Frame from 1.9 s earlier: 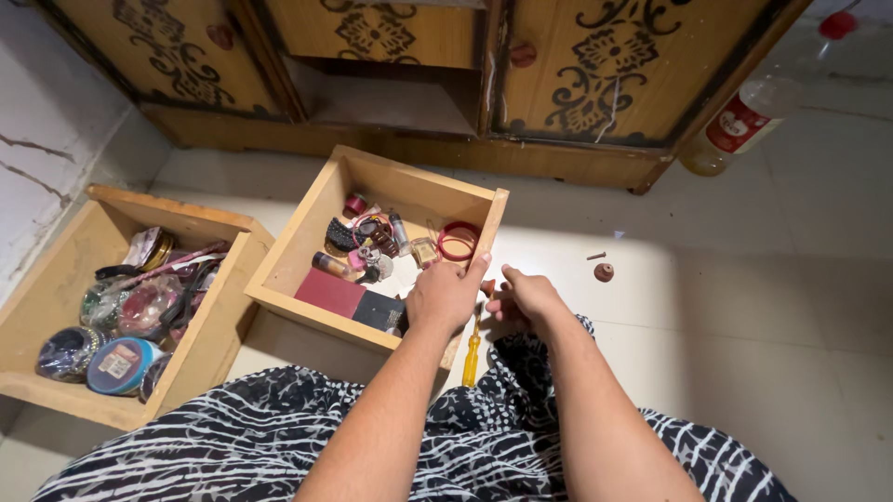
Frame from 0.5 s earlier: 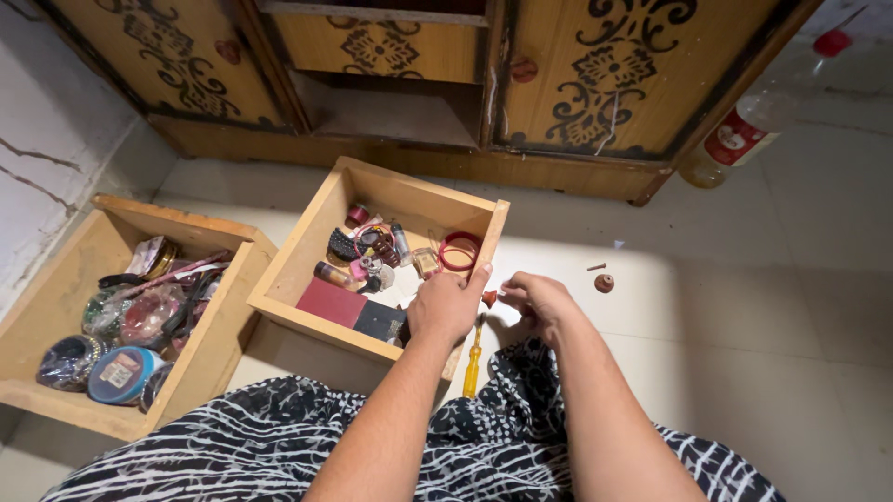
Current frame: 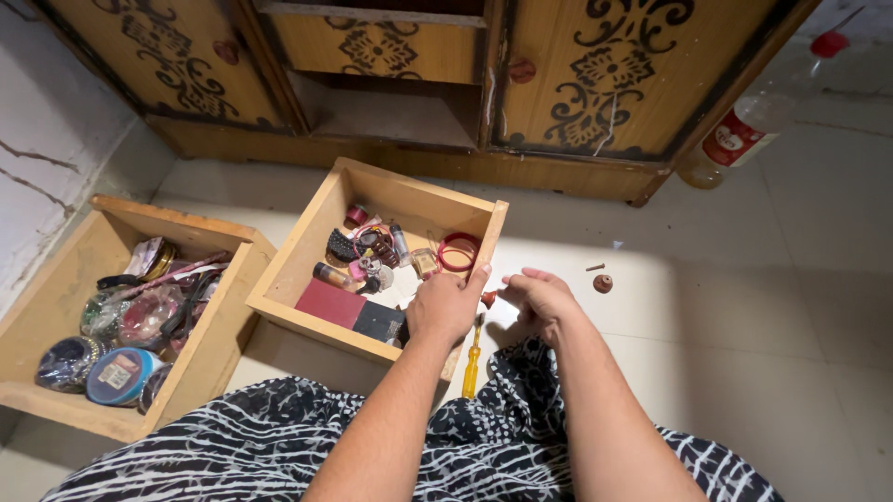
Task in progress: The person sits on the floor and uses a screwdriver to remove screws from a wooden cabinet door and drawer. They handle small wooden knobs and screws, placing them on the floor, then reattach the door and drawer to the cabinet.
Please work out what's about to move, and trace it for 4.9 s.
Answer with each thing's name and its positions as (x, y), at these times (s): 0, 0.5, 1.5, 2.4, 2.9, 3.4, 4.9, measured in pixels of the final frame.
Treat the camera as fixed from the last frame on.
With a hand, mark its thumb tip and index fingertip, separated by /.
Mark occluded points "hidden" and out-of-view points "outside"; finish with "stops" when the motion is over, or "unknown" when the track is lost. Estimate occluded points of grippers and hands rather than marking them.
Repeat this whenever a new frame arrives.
right hand: (510, 278)/(516, 275) (504, 285)/(511, 283) (492, 287)/(494, 291) (494, 286)/(492, 292) (492, 287)/(491, 291) (491, 289)/(490, 291) (488, 303)/(488, 290)

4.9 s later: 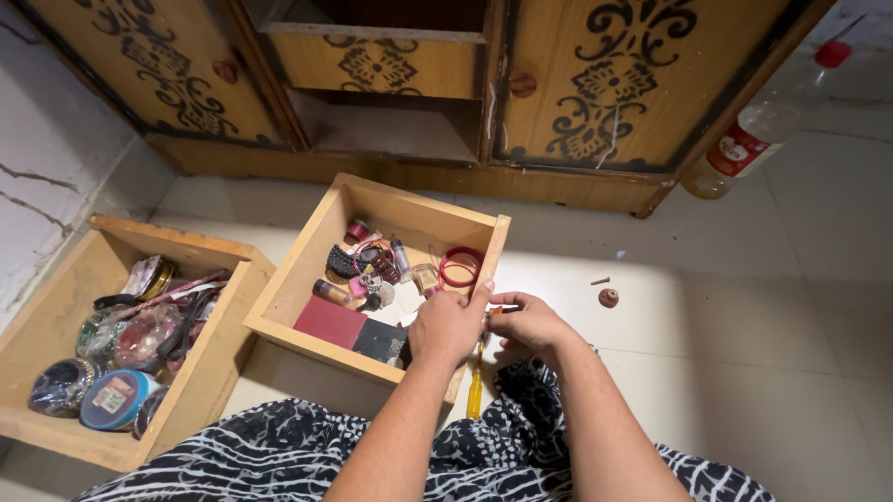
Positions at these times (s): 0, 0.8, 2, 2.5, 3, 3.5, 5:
reddish-brown wooden knob: (495, 314) (495, 318) (527, 284) (506, 314) (497, 314) (495, 309) hidden
small metal screw: hidden hidden (487, 311) hidden hidden hidden (414, 284)
left hand: (489, 283)/(474, 327) (489, 282)/(471, 328) (489, 283)/(471, 327) (493, 280)/(473, 314) (492, 272)/(471, 298) (492, 264)/(477, 286) (397, 285)/(406, 271)
right hand: (490, 319)/(490, 306) (495, 307)/(490, 313) (548, 283)/(534, 273) (514, 301)/(502, 312) (501, 300)/(482, 306) (492, 287)/(496, 310) (479, 311)/(472, 284)

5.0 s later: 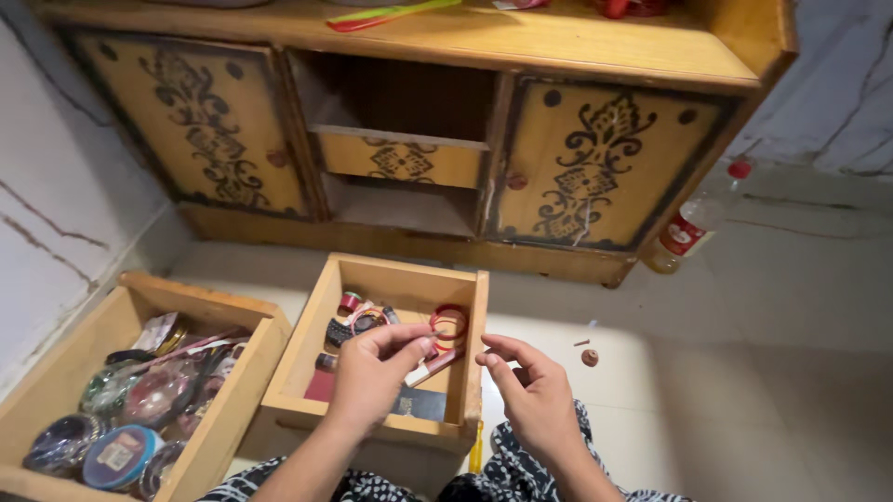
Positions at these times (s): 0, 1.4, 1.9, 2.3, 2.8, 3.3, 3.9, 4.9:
reddish-brown wooden knob: hidden hidden hidden hidden (446, 339) (473, 333) (521, 312) (448, 319)
left hand: (426, 340)/(431, 329) (437, 341)/(443, 348) (444, 351)/(454, 362) (453, 358)/(455, 347) (448, 355)/(451, 351) (423, 359)/(426, 351) (421, 376)/(421, 376) (409, 334)/(412, 325)
right hand: (494, 361)/(486, 340) (466, 341)/(459, 332) (462, 350)/(456, 342) (463, 348)/(465, 352) (488, 340)/(470, 346) (509, 346)/(491, 335) (526, 317)/(516, 316) (466, 347)/(464, 318)

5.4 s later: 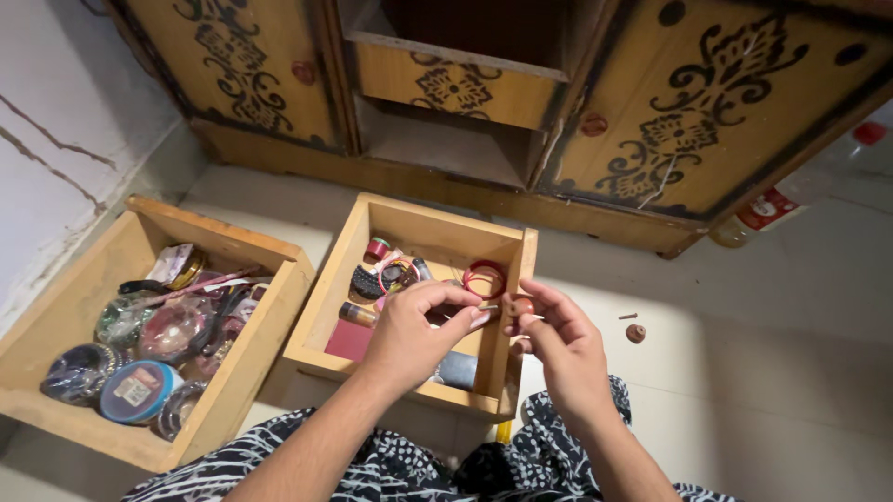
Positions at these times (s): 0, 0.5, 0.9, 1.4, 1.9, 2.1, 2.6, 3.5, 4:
reddish-brown wooden knob: (522, 307) (572, 315) (653, 352) (639, 350) (609, 352) stops
small metal screw: (490, 310) (553, 302) (582, 317) (611, 332) (636, 345) (633, 344) (630, 344) stops
left hand: (480, 314)/(477, 301) (482, 315)/(470, 273) (442, 284)/(440, 264) (448, 291)/(448, 273) (442, 291)/(440, 271) (436, 285)/(434, 266) (415, 284)/(413, 263) (344, 288)/(308, 283) (336, 287)/(298, 279)
right hand: (524, 319)/(519, 291) (568, 309)/(559, 304) (656, 339)/(652, 339) (640, 353)/(642, 347) (637, 355)/(643, 339) (632, 349)/(636, 335) (627, 338)/(628, 329) (489, 374)/(508, 353) (475, 370)/(499, 351)

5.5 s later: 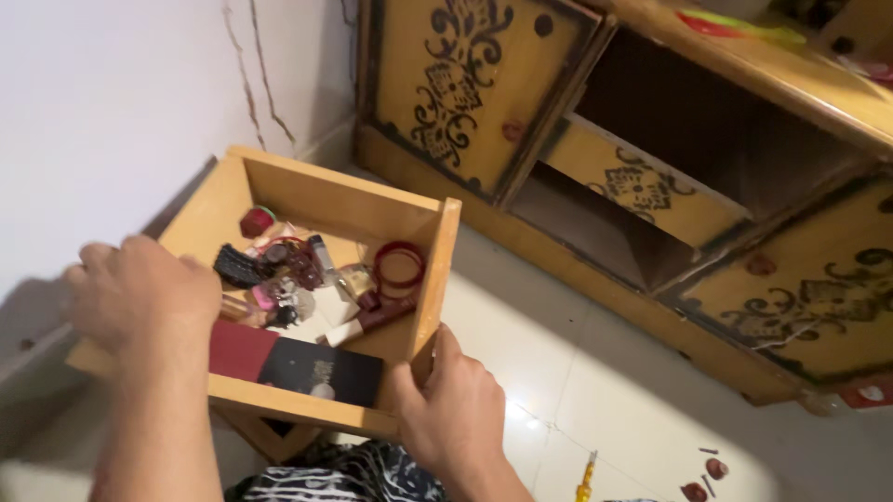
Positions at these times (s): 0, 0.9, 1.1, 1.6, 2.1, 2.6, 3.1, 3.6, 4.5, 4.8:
wooden drawer with cosmetics and red bangles: (290, 296) (552, 299) stops
wooden cabinet door with black floral pattern: (816, 300) (816, 300) (783, 274) (825, 286) outside outside outside outside outside (888, 430)
left hand: (191, 266)/(147, 271) (827, 292)/(763, 281) (771, 258)/(746, 281) (817, 264)/(773, 285) (870, 433)/(838, 466) outside outside outside outside outside
right hand: (403, 364)/(425, 348) outside outside outside outside outside outside outside outside outside

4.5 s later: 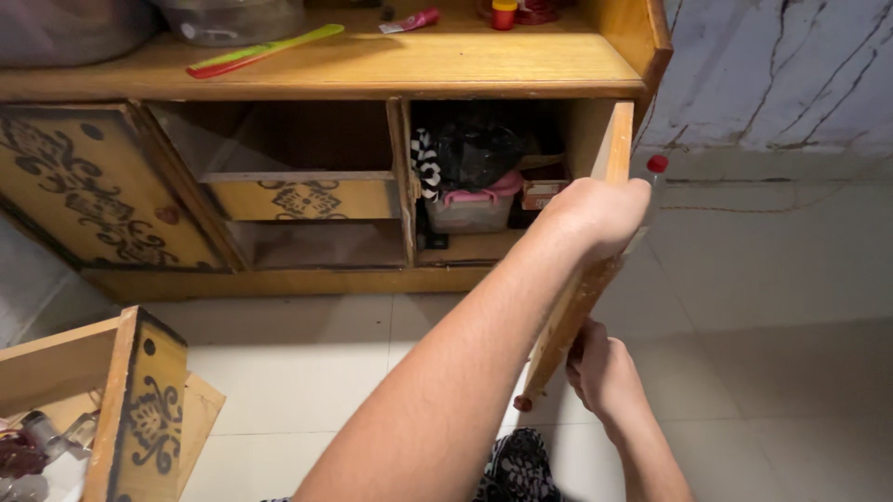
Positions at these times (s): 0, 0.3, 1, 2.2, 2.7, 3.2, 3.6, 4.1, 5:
yellow screwdriver: hidden hidden hidden (538, 336) (542, 333) (529, 318) (523, 321) (528, 322) (532, 322)
wooden cabinet door with black floral pattern: (589, 265) (583, 268) (611, 241) (629, 240) (625, 237) (628, 229) (619, 230) stops
left hand: (638, 183)/(606, 210) (629, 188)/(604, 211) (547, 194)/(563, 230) (528, 346)/(515, 365) (537, 341)/(523, 349) (526, 330)/(510, 334) (522, 332)/(505, 336) (523, 332)/(506, 334) (527, 329)/(512, 331)
right hand: (590, 321)/(562, 350) (580, 326)/(566, 352) (639, 302)/(600, 334) (642, 311)/(632, 336) (637, 317)/(633, 337) (634, 311)/(625, 336) (630, 311)/(619, 336) stops

